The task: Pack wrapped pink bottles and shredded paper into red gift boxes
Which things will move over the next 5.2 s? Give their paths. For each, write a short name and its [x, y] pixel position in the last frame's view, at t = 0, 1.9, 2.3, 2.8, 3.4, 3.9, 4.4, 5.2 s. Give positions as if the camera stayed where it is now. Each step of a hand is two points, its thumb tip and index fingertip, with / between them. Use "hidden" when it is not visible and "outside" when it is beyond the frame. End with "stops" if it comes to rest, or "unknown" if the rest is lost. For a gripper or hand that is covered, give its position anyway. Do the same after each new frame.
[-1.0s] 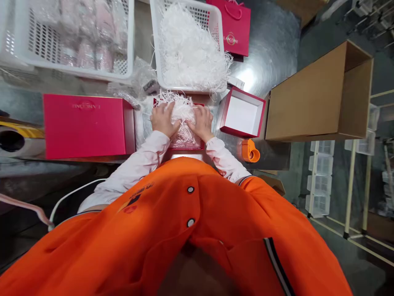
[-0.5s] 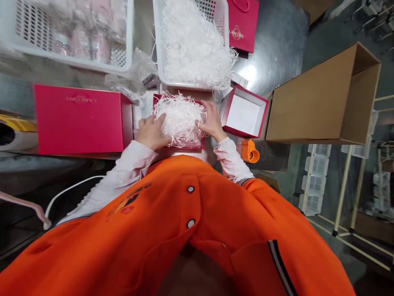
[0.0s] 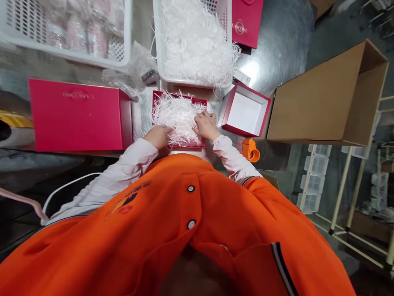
right hand: [194, 127]/[194, 123] [164, 148]/[152, 128] [161, 137]/[151, 111] [190, 112]/[188, 111] [193, 111]/[191, 111] [191, 112]/[195, 102] [206, 104]/[198, 107] [233, 127]/[232, 117]

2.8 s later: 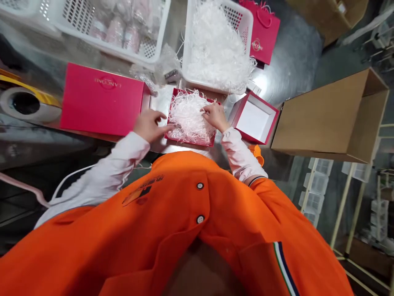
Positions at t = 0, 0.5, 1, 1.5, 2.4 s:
left hand: [174, 126]/[165, 118] [179, 145]/[165, 133] [176, 125]/[176, 123] [196, 128]/[200, 119] [198, 123]/[199, 119]
right hand: [203, 112]/[201, 111] [206, 112]/[204, 112] [205, 111]/[209, 104] [218, 107]/[211, 109] [241, 132]/[241, 123]

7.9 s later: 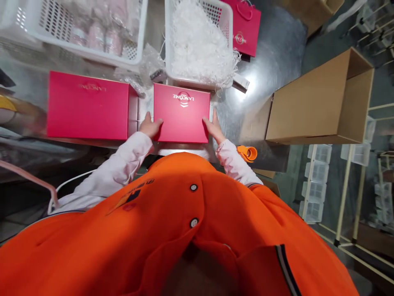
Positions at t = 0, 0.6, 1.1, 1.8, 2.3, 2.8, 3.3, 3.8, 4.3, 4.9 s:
red gift box base: hidden hidden hidden hidden hidden [208, 125] [201, 126] stops
red gift box lid with white lining: [182, 114] [182, 116] [184, 116] [185, 117] [185, 117] [199, 123] [193, 122] stops
left hand: [164, 117]/[155, 113] [178, 114]/[167, 98] [183, 122]/[171, 104] [160, 139]/[164, 135] [162, 125]/[169, 128] [191, 137]/[183, 125] [180, 123]/[183, 110] [177, 119]/[175, 121] [181, 118]/[176, 124] [175, 151]/[173, 145]
right hand: [199, 116]/[209, 109] [195, 108]/[203, 98] [186, 117]/[192, 104] [196, 119]/[202, 118] [199, 114]/[201, 117] [211, 119]/[213, 124] [176, 132]/[175, 104] [180, 120]/[180, 123] [181, 121]/[181, 125] [184, 119]/[179, 100]

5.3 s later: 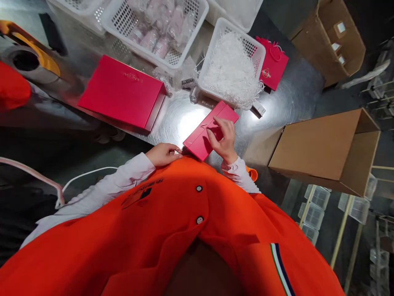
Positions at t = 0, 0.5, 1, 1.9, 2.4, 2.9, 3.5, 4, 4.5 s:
red gift box base: [214, 136] [214, 136] [216, 133] [218, 130] [217, 128] [214, 132] hidden hidden hidden
red gift box lid with white lining: [208, 128] [208, 128] [209, 127] [211, 124] [210, 123] [203, 129] [204, 131] [156, 125] [109, 92]
left hand: [181, 156]/[179, 156] [186, 152]/[185, 142] [179, 151]/[176, 154] [180, 150]/[178, 144] [182, 148]/[178, 153] [225, 60]/[224, 51] [231, 130]/[221, 94] [137, 114]/[133, 97] [96, 69]/[81, 60]
right hand: [207, 129]/[210, 116] [218, 131]/[221, 123] [184, 156]/[180, 136] [185, 149]/[180, 137] [184, 148]/[182, 143] [179, 151]/[178, 134] [215, 137]/[220, 131] [174, 133]/[174, 134] [116, 98]/[132, 111]

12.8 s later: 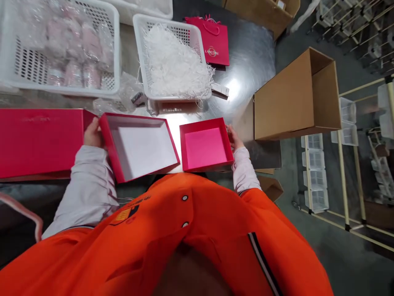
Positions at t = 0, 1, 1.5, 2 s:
red gift box lid with white lining: hidden [175, 140] [201, 131] [227, 122]
red gift box base: hidden hidden [219, 122] [164, 144]

